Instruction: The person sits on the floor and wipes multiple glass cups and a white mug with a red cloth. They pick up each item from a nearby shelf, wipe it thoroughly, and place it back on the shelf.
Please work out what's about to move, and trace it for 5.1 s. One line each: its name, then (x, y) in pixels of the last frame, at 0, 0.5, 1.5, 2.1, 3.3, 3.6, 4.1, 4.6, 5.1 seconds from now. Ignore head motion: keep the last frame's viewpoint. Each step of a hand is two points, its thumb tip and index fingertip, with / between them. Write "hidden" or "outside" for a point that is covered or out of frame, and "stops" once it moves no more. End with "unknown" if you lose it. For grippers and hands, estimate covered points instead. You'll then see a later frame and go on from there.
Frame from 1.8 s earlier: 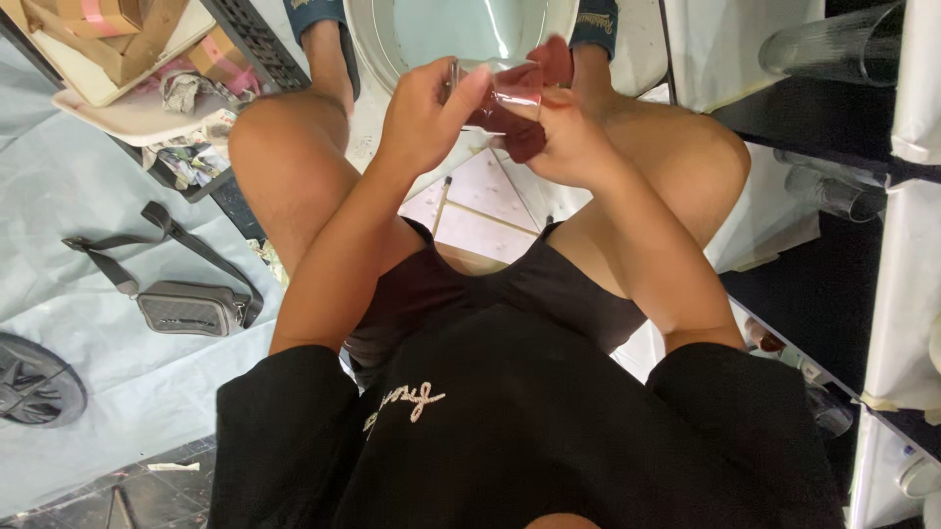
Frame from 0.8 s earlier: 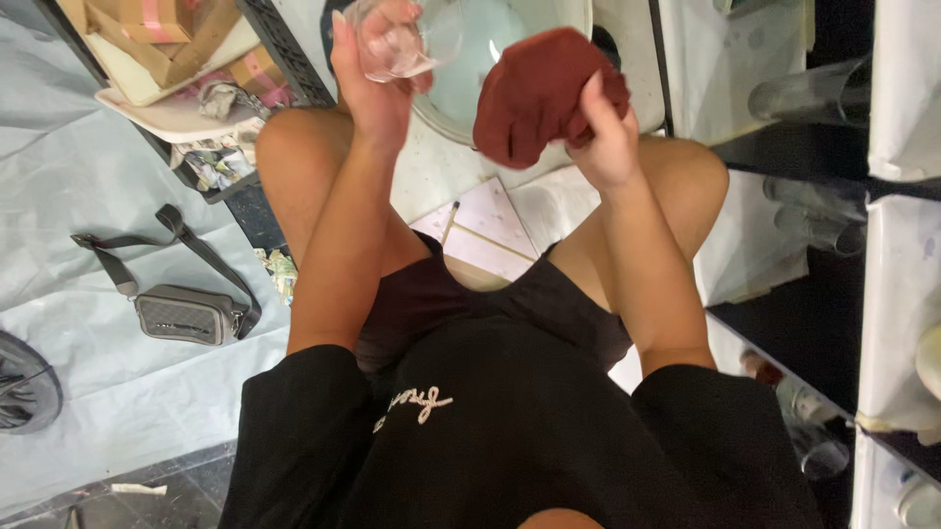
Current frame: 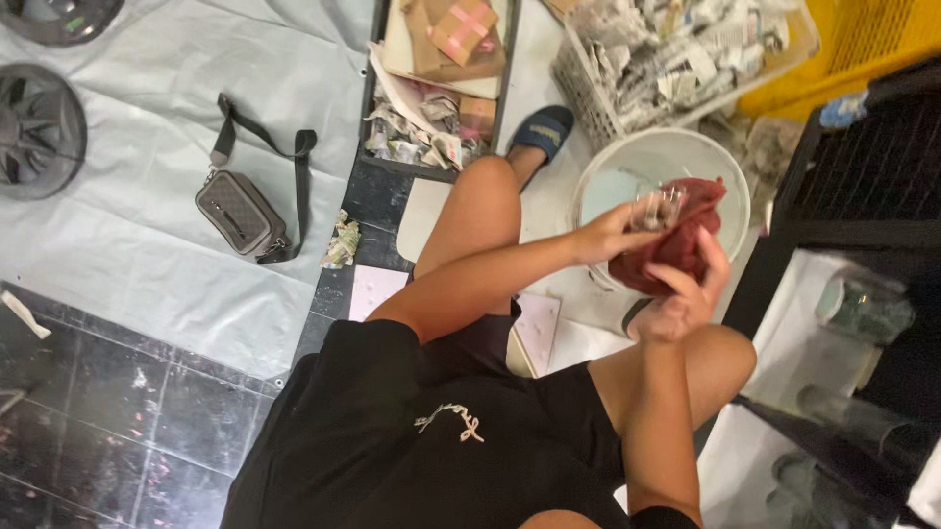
red cloth: (673, 242) (679, 247) (667, 266) (677, 253) (672, 249) (669, 239) (665, 238) (651, 243) (660, 242)
clear glass tumbler: (662, 210) (669, 198) (657, 249) (654, 234) (658, 229) (647, 227) (650, 219) (644, 226) (650, 216)
left hand: (656, 239)/(677, 208) (677, 231)/(686, 209) (654, 260)/(694, 217) (649, 242)/(638, 226) (664, 231)/(654, 209) (639, 199)/(634, 222) (641, 203)/(640, 209) (651, 242)/(653, 201) (631, 185)/(638, 203)
right hand: (677, 323)/(657, 264) (684, 254)/(694, 223) (684, 268)/(677, 239) (687, 248)/(696, 231) (674, 251)/(674, 237) (643, 241)/(687, 217) (653, 234)/(686, 210) (669, 238)/(656, 221) (661, 234)/(662, 225)

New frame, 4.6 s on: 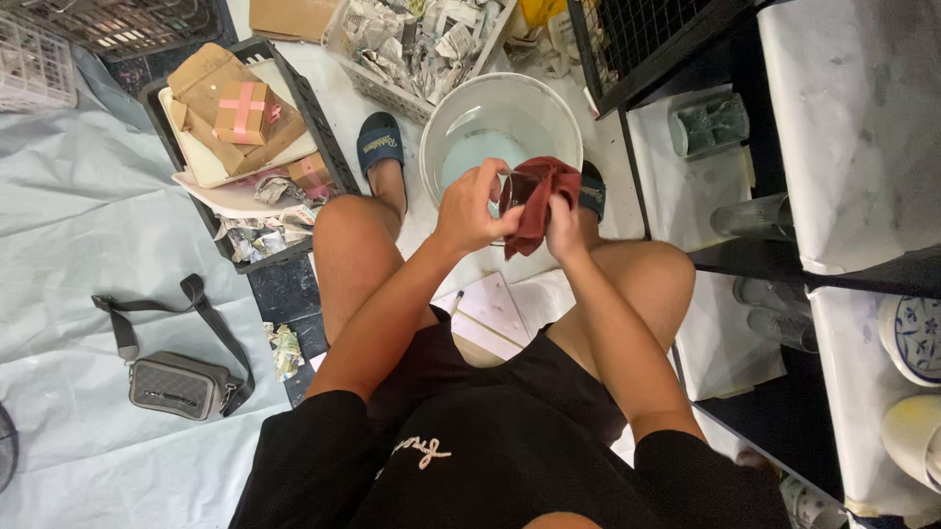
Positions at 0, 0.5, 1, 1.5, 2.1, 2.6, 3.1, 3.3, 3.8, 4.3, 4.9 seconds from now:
red cloth: (541, 200) (552, 192) (519, 208) (481, 220) (607, 329) (595, 328) (585, 311) (576, 293) (556, 262) (535, 239) (516, 245)
clear glass tumbler: (519, 193) (501, 193) (488, 190) (475, 170) (697, 379) (740, 383) hidden hidden hidden hidden hidden
small slender glass vase: hidden hidden hidden hidden hidden hidden hidden hidden (730, 133) (747, 142) (600, 197)
left hand: (522, 210)/(506, 172) (465, 176)/(490, 183) (445, 152)/(503, 163) (424, 140)/(479, 147) (629, 319)/(648, 297) (622, 294)/(628, 284) (614, 277)/(622, 271) (604, 254)/(615, 249) (581, 218)/(598, 217) (580, 213)/(585, 197) (575, 210)/(580, 196)
right hand: (553, 188)/(536, 177) (549, 185)/(547, 176) (502, 208)/(521, 179) (534, 218)/(531, 183) (675, 385)/(683, 343) (751, 360)/(769, 388) (731, 360)/(758, 371) (674, 290)/(679, 281) (728, 123)/(788, 122) (733, 155)/(770, 124) (612, 161)/(602, 168)

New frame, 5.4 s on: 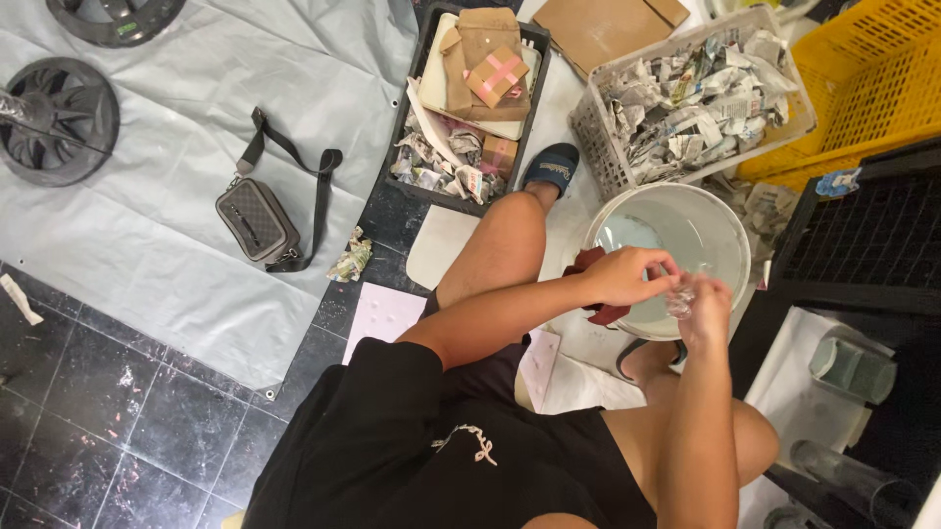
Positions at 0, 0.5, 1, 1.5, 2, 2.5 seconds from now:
red cloth: (598, 288) (598, 277) (604, 287) (635, 264) (728, 270) (708, 258)
small slender glass vase: (684, 294) (693, 283) (648, 231) (612, 181) (634, 222) (632, 245)
left hand: (673, 282)/(674, 273) (668, 310)/(673, 288) (649, 254)/(651, 247) (610, 205)/(624, 209) (630, 238)/(638, 241) (627, 264)/(633, 264)
right hand: (695, 271)/(688, 270) (689, 288)/(710, 268) (673, 286)/(663, 259) (662, 276)/(657, 264) (755, 293)/(746, 263) (715, 286)/(728, 268)

